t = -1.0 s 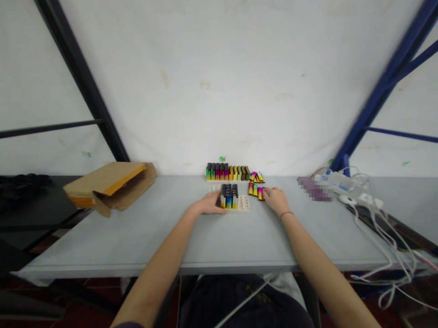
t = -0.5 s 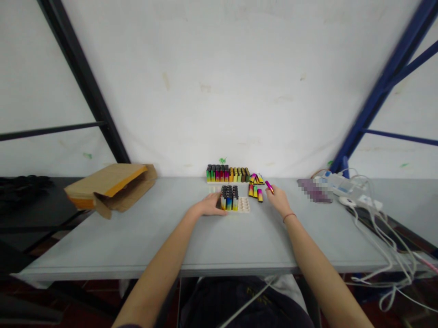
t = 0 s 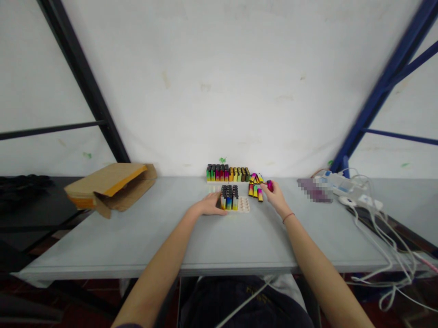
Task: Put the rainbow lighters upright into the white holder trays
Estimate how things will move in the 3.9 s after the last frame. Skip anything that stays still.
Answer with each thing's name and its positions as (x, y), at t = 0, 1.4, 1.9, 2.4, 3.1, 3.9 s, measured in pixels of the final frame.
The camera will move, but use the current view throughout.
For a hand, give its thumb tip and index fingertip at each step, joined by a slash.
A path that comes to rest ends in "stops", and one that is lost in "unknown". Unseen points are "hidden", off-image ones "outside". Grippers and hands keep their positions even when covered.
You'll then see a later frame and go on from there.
magenta and yellow lighter: hidden hidden (261, 195) (261, 194) (243, 194) (241, 192)

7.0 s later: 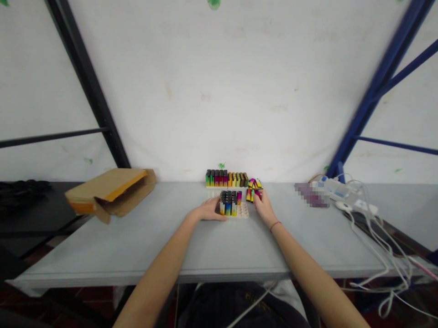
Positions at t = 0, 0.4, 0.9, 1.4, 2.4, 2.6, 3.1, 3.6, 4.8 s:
green and yellow lighter: (253, 195) (253, 195) (253, 195) (253, 196) (259, 196) (257, 192) (261, 198) (263, 198) hidden

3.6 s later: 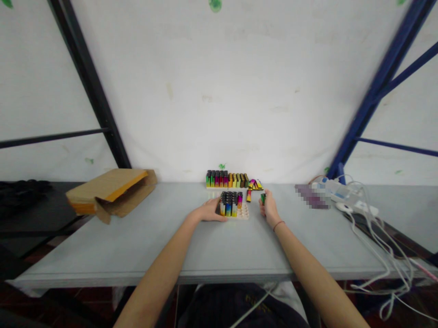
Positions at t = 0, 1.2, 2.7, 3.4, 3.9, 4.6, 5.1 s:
green and yellow lighter: (263, 199) hidden (241, 199) stops
red and yellow lighter: (249, 196) (249, 196) (249, 196) (256, 198) (257, 194) (259, 200) (265, 199)
left hand: (226, 221)/(224, 200) (226, 221)/(224, 200) (226, 221)/(225, 199) (226, 221)/(224, 199) (227, 219)/(221, 193) (227, 210)/(222, 191) (228, 210)/(223, 195)

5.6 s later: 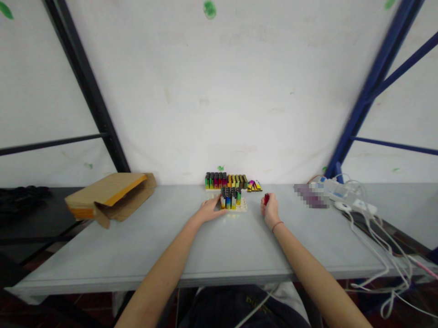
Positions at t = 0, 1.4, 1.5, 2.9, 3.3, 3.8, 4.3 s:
red and yellow lighter: (266, 200) (261, 200) (256, 195) (241, 198) (239, 200) stops
right hand: (268, 192)/(265, 201) (263, 190)/(259, 200) (254, 193)/(253, 197) (245, 199)/(241, 195) (245, 200)/(238, 196) (252, 190)/(253, 182) (249, 192)/(249, 184)

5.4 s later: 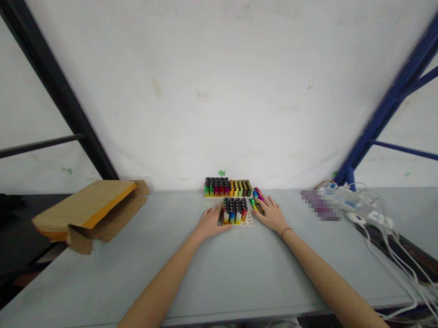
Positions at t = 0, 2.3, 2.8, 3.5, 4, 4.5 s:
red and yellow lighter: hidden hidden (270, 211) (258, 208) (249, 212) hidden
bunch of loose rainbow lighters: (258, 201) (261, 212) stops

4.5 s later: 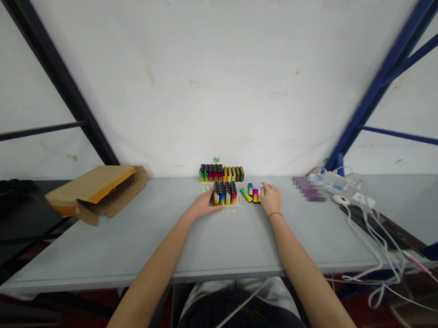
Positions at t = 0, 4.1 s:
blue and yellow lighter: (265, 190) (235, 194)
right hand: (262, 189)/(259, 184) (239, 194)/(232, 188)

